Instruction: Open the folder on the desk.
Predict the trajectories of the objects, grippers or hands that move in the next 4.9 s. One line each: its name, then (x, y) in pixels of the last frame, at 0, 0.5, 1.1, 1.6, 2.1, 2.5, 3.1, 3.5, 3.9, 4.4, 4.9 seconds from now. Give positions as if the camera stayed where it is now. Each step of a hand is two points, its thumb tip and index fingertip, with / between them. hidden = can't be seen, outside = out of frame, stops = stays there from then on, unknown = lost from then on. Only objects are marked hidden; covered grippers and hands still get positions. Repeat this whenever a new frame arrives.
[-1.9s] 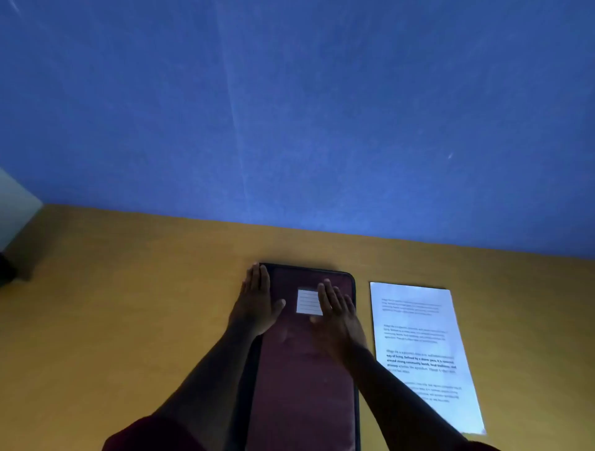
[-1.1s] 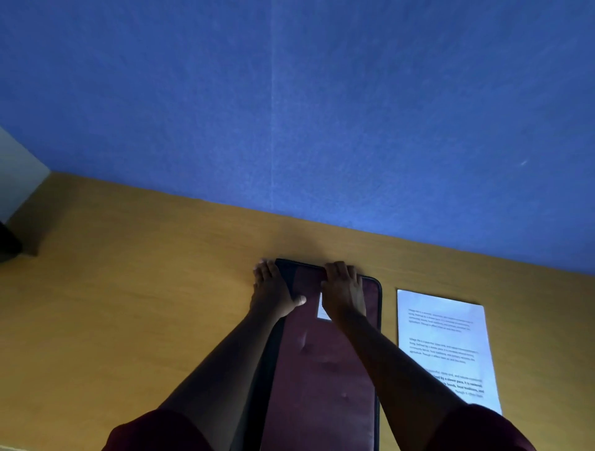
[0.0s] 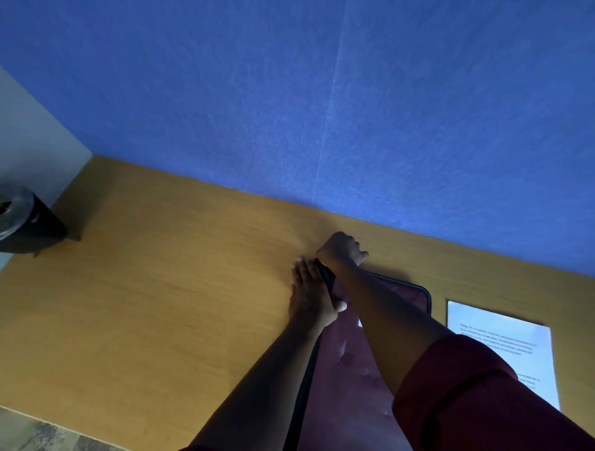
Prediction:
left hand: (344, 302)/(305, 258) (346, 302)/(305, 259) (346, 303)/(323, 253) (345, 303)/(321, 254) (346, 303)/(321, 254) (346, 304)/(322, 255) (346, 303)/(322, 254) (344, 307)/(321, 257) (338, 339)/(314, 288) (327, 385)/(300, 332) (308, 436)/(285, 384)
right hand: (326, 253)/(333, 248) (347, 257)/(350, 256) (338, 253)/(342, 250) (388, 264)/(393, 261) (438, 293)/(444, 293) (436, 304)/(427, 288) (445, 312)/(440, 311) (445, 338)/(442, 337) (444, 365)/(442, 363) (442, 407)/(438, 403) outside

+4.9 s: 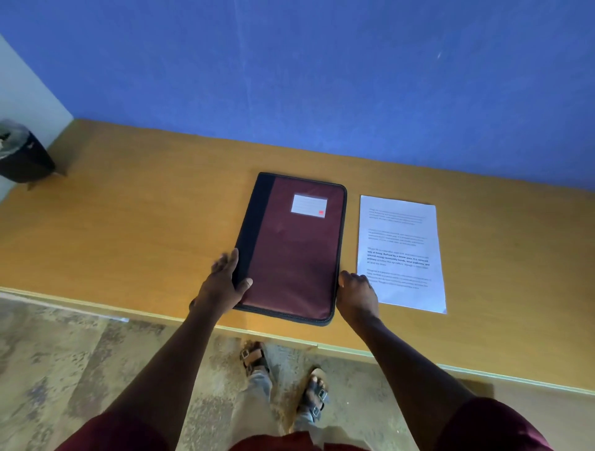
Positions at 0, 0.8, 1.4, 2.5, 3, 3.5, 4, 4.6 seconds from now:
left hand: (250, 280)/(232, 248) (242, 297)/(227, 262) (207, 311)/(221, 277) (203, 310)/(222, 277) (210, 300)/(226, 273) (263, 288)/(273, 268) (323, 287)/(319, 254) (345, 285)/(335, 246)
right hand: (346, 287)/(343, 285) (331, 332)/(327, 334) (289, 333)/(286, 333) (210, 318)/(206, 319) (227, 303)/(225, 308) (295, 297)/(297, 289) (339, 287)/(338, 271) (341, 271)/(339, 255)

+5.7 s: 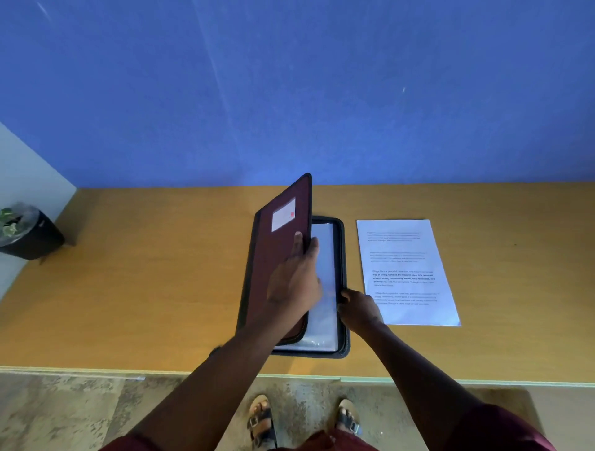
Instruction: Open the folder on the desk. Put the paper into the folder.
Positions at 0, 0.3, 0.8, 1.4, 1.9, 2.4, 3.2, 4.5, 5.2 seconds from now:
maroon zip folder: (293, 279) (275, 281) (241, 283) stops
left hand: (309, 274)/(309, 234) (245, 251)/(253, 214) (174, 263)/(165, 226) (164, 291)/(154, 263) (168, 294)/(159, 270) (180, 297)/(172, 271) (340, 273)/(337, 244) (382, 255)/(378, 260) (388, 256)/(387, 252)
right hand: (343, 306)/(338, 300) (322, 317)/(337, 298) (313, 322)/(337, 294) (312, 321)/(336, 296) (311, 321)/(334, 301) (318, 319)/(338, 295) (395, 290)/(403, 273) (424, 282)/(441, 267) (423, 282)/(442, 267)

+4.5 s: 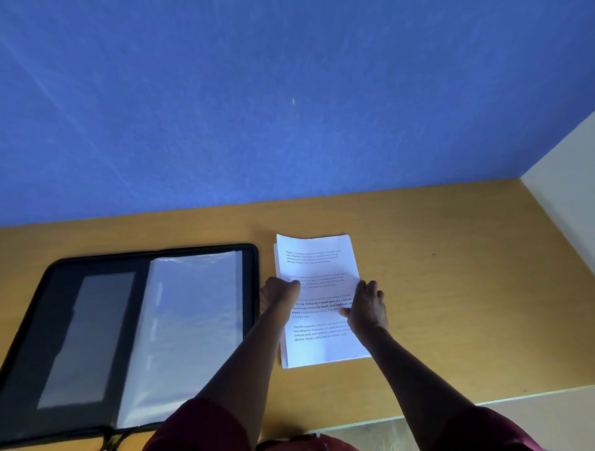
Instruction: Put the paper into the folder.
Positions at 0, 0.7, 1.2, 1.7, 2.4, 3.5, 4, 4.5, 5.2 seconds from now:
stack of printed white paper: (321, 298) (322, 296) (324, 290) (308, 271) (301, 253) (307, 250) (309, 253) (284, 248) (221, 235)
left hand: (295, 286)/(291, 292) (301, 287)/(299, 283) (299, 286)/(302, 278) (276, 272)/(281, 262) (270, 265)/(273, 253) (279, 265)/(282, 258) (280, 266)/(281, 259) (255, 263)/(259, 252) (188, 242)/(198, 233)
right hand: (343, 310)/(360, 290) (342, 309)/(361, 289) (342, 298)/(362, 285) (336, 278)/(335, 262) (329, 266)/(325, 259) (330, 271)/(331, 264) (329, 270)/(330, 267) (308, 261)/(306, 255) (251, 235)/(249, 224)

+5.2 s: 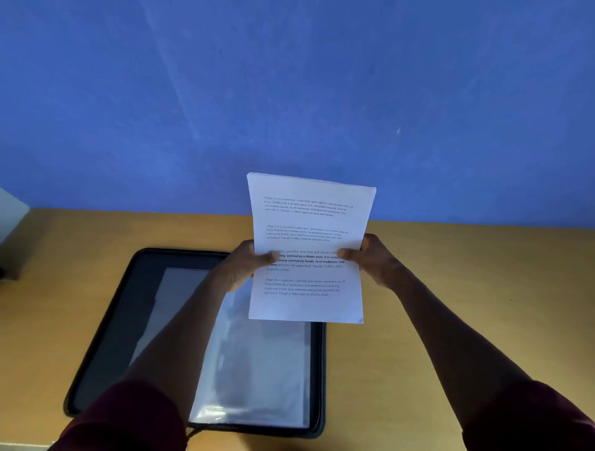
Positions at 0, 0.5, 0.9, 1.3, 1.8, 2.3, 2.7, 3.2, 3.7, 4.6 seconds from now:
stack of printed white paper: (309, 251) (299, 195) (284, 189) (275, 190) (266, 198) (274, 211) (280, 212) (277, 213) (276, 212) (272, 229)
left hand: (285, 256)/(286, 245) (238, 264)/(241, 255) (246, 269)/(248, 262) (250, 270)/(252, 267) (254, 267)/(255, 267) (249, 266)/(249, 265) (229, 261)/(232, 261) (227, 260)/(227, 262) (227, 260)/(227, 262) (257, 264)/(256, 260)
right hand: (338, 255)/(334, 244) (319, 211)/(321, 203) (302, 206)/(302, 200) (292, 207)/(293, 200) (282, 216)/(284, 210) (292, 221)/(294, 215) (296, 223)/(297, 216) (294, 222)/(293, 214) (292, 219)/(293, 211) (291, 234)/(292, 228)

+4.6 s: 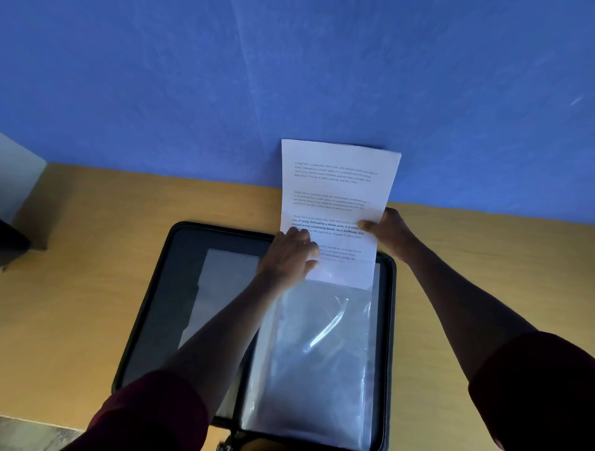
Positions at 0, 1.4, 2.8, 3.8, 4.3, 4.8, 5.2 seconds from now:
stack of printed white paper: (333, 215) (324, 257) (319, 282) (315, 324) (312, 343) stops
right hand: (358, 225)/(358, 215) (356, 243)/(354, 234) (365, 225)/(362, 212) (361, 255)/(350, 254) (345, 253)/(343, 262) (351, 257)/(355, 262) (363, 262)/(362, 257)

